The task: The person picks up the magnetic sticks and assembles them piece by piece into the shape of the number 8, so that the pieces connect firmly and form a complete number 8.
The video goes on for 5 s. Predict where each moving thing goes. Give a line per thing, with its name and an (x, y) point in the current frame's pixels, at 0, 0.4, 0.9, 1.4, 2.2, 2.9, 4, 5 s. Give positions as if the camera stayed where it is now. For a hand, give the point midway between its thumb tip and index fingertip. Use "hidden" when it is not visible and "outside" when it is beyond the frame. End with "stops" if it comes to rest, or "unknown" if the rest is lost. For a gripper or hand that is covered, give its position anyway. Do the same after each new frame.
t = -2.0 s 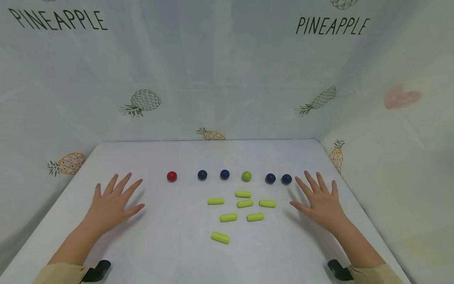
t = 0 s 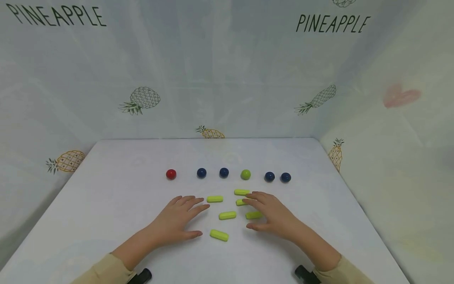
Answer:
yellow-green magnetic stick: (219, 235) (219, 235) (219, 235) (219, 235) (216, 233) (202, 209) (192, 186) (193, 185)
left hand: (205, 222) (211, 228) (214, 233) (215, 237) (212, 234) (197, 211) (187, 189) (189, 189)
right hand: (246, 217) (239, 223) (235, 233) (235, 238) (233, 239) (223, 220) (209, 185) (205, 175)

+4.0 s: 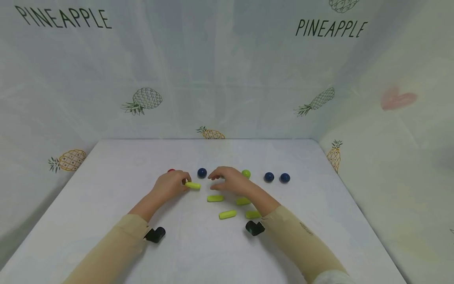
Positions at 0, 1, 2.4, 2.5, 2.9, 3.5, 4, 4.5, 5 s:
dark blue magnetic ball: (202, 173) (202, 173) (202, 172) (203, 173) (204, 174) (206, 178) (206, 180) stops
right hand: (210, 185) (205, 175) (200, 174) (201, 174) (202, 176) (204, 179) (205, 182) stops

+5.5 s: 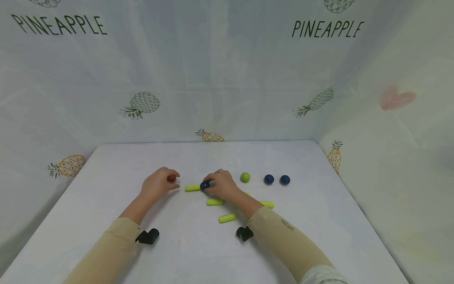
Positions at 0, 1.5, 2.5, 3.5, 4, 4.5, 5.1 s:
red magnetic ball: (171, 178) (171, 178) (177, 182) (180, 184) (180, 185) (180, 185) (184, 182)

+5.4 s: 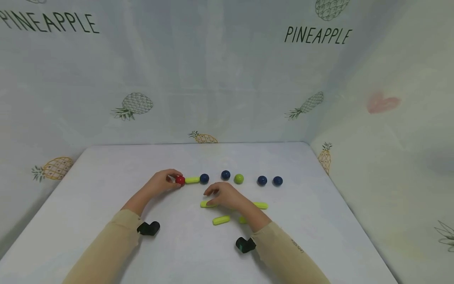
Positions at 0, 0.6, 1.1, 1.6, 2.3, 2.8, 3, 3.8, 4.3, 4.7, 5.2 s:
yellow-green magnetic stick: (192, 180) (198, 176) stops
dark blue magnetic ball: (204, 179) (209, 174) stops
red magnetic ball: (180, 181) (186, 177) stops
yellow-green magnetic stick: (208, 204) (208, 203) (207, 204) (203, 199) (196, 192) (195, 191) (194, 190) (191, 188) stops
left hand: (180, 182) (186, 179) (190, 178) stops
right hand: (204, 202) (206, 206) (205, 207) (200, 202) (193, 194) (192, 190) (191, 188) (190, 186) (189, 186) (191, 187) (202, 187)

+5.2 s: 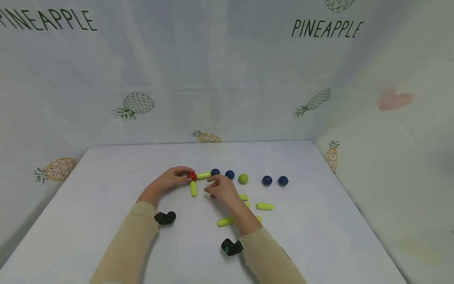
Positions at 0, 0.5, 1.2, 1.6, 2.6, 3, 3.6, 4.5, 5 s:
green magnetic ball: (243, 179) (243, 179) (243, 179) (243, 179) (242, 180) (242, 180) (234, 184) (219, 189) (213, 193)
right hand: (205, 188) (215, 187) (228, 184) (235, 181) (237, 183) (237, 183) (229, 188) (214, 193) (207, 197)

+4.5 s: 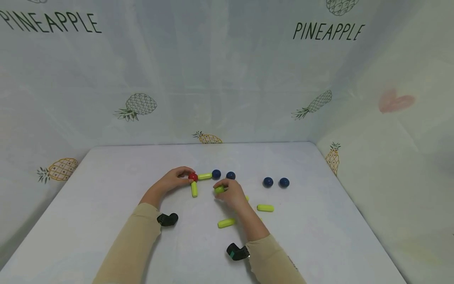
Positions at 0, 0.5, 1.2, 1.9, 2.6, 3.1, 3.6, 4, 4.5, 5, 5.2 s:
green magnetic ball: (220, 190) (214, 194) (207, 197) (202, 198) (198, 199) (196, 200) (194, 199) stops
right hand: (215, 195) (208, 198) (202, 203) (197, 202) (195, 202) (200, 204) (207, 209) (212, 214) (218, 221) (221, 226) (222, 227)

